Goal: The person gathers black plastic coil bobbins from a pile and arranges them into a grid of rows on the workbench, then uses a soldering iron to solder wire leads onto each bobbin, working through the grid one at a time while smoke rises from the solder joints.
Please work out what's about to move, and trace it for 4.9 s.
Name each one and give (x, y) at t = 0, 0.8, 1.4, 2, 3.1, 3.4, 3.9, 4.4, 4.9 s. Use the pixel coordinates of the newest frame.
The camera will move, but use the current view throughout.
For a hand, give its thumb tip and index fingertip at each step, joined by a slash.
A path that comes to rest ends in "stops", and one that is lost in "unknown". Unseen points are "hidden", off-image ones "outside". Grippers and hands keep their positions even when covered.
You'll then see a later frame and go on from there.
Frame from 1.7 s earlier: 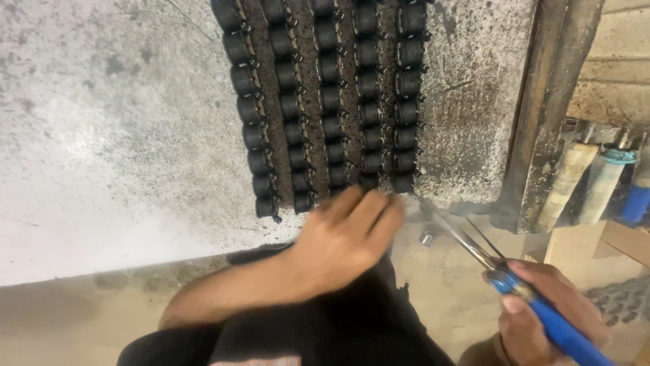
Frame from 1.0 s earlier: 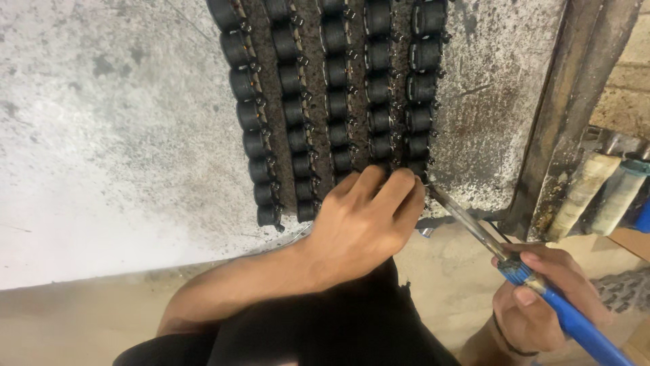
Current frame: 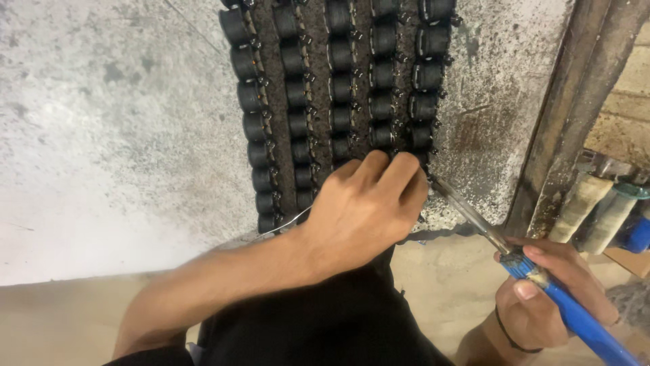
blue-handled soldering iron: (530, 272) (524, 274) (537, 259) (538, 256) (542, 238) (527, 239) (557, 219) (554, 213) (599, 201)
thin silver solder wire: (287, 224) (294, 223) hidden hidden hidden hidden (217, 264) (254, 238) (257, 231)
left hand: (395, 203)/(402, 179) (402, 198)/(400, 191) (426, 157)/(459, 124) (397, 170)/(400, 154) (394, 146)/(408, 119) (407, 155)/(411, 141) (463, 39)/(489, 18) (412, 130)/(412, 118) (491, 79)/(526, 40)
right hand: (525, 279)/(536, 255) (511, 279)/(530, 247) (535, 268)/(545, 236) (525, 262)/(542, 234) (541, 247)/(548, 218) (513, 240)/(533, 218) (555, 229)/(558, 201) (534, 214)/(555, 189) (578, 196)/(602, 174)

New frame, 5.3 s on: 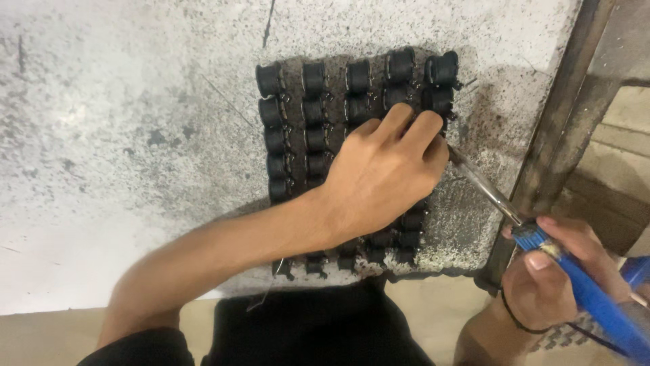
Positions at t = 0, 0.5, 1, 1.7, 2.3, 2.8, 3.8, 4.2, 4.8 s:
blue-handled soldering iron: (544, 246) (568, 245) (566, 215) (561, 211) (586, 182) (585, 176) (551, 170) (551, 170) (541, 202)
thin silver solder wire: (276, 272) (278, 262) (280, 252) (293, 248) (280, 231) (297, 230) (267, 232) (276, 225) hidden
left hand: (406, 166)/(408, 158) (409, 189)/(437, 165) (410, 131)/(417, 120) (419, 131)/(437, 117) (444, 44)/(464, 27) (424, 98)/(432, 90) (386, 91)/(396, 79) (397, 90)/(409, 70) (379, 119)/(388, 98)
right hand: (541, 253)/(547, 234) (559, 254)/(581, 233) (563, 228)/(588, 206) (541, 219)/(561, 191) (576, 194)/(603, 165) (568, 183)/(577, 153) (534, 180)/(539, 141) (526, 176)/(538, 142) (531, 208)/(539, 174)

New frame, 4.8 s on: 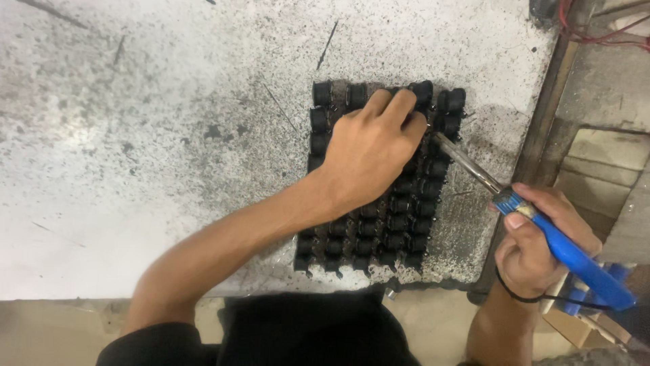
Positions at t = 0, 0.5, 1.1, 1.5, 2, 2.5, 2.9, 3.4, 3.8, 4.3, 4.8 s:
blue-handled soldering iron: (528, 213) (522, 209) (516, 238) (514, 235) (510, 263) (504, 263) (498, 263) (498, 280) (495, 281) (493, 281) (489, 299)
left hand: (400, 139)/(409, 122) (406, 138)/(421, 122) (396, 168)/(405, 152) (404, 169)/(415, 157) (386, 182)/(401, 163) (392, 188)/(400, 177) (400, 194)/(407, 181) (381, 206)/(399, 183) (391, 211)/(400, 194) (400, 210)/(413, 193) (379, 229)/(395, 212)
right hand: (521, 217)/(525, 192) (515, 217)/(521, 191) (511, 243)/(519, 219) (503, 239)/(511, 217) (504, 267)/(516, 242) (490, 263)/(505, 241) (477, 263)/(495, 240) (492, 286)/(502, 260) (485, 284)/(498, 259) (482, 284)/(495, 260) (482, 306)/(493, 278)

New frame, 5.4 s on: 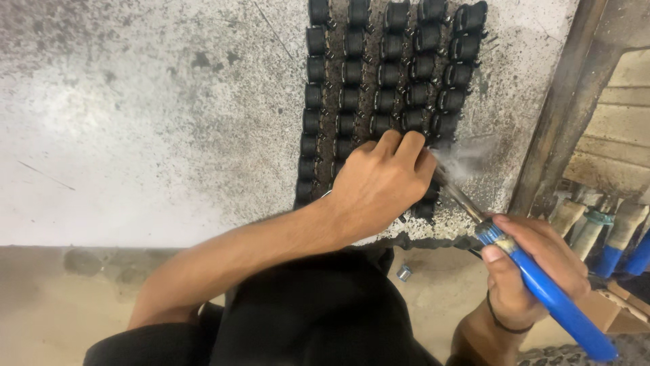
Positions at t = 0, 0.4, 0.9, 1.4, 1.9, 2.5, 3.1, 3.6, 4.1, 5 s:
blue-handled soldering iron: (506, 247) (504, 247) (505, 271) (502, 268) (514, 274) (488, 292) (484, 294) (475, 311) (468, 316) (506, 318)
thin silver solder wire: (325, 195) (322, 200) (318, 206) (314, 212) hidden hidden hidden hidden (273, 251) hidden
left hand: (402, 177)/(406, 166) (386, 182)/(400, 166) (386, 202)/(395, 178) (391, 198)/(397, 181) (389, 200)/(402, 178) (383, 222)/(394, 200) (391, 219)/(401, 203) (361, 233)/(386, 206) (377, 242)/(388, 220) (358, 240)/(379, 222)
right hand: (489, 248)/(505, 223) (481, 242)/(502, 218) (495, 275)/(507, 250) (487, 267)/(504, 242) (503, 278)/(517, 247) (477, 292)/(490, 265) (465, 285)/(482, 260) (467, 312)/(481, 283) (456, 312)/(472, 289) (486, 317)/(498, 292)

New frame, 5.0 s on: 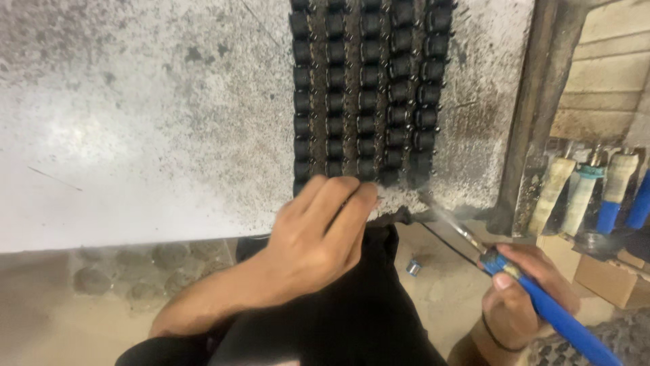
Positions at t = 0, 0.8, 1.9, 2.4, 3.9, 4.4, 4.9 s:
blue-handled soldering iron: (510, 272) (443, 281) (457, 259) (447, 262) (475, 221) (454, 218) (486, 204)
left hand: (357, 206)/(375, 182) (356, 223)/(364, 200) (361, 201)/(365, 182) (361, 204)/(370, 182) (357, 144)/(366, 115) (366, 158)/(368, 143) (352, 130)/(364, 102)
right hand: (490, 274)/(500, 250) (431, 279)/(446, 255) (446, 261)/(460, 239) (440, 262)/(454, 236) (468, 231)/(480, 200) (437, 216)/(455, 190) (479, 211)/(494, 184)

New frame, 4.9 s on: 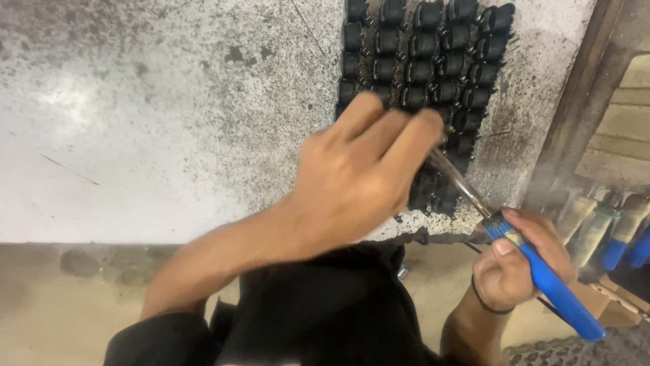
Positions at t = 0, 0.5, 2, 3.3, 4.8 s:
blue-handled soldering iron: (513, 238) (501, 224) (511, 196) (530, 181) (539, 139)
left hand: (393, 154)/(412, 128) (391, 156)/(403, 137) (396, 132)/(403, 117) (405, 99)/(413, 84) (417, 75)/(422, 64)
right hand: (505, 245)/(522, 219) (489, 226)/(506, 201) (493, 195)/(511, 170) (522, 185)/(528, 159) (528, 142)/(542, 113)

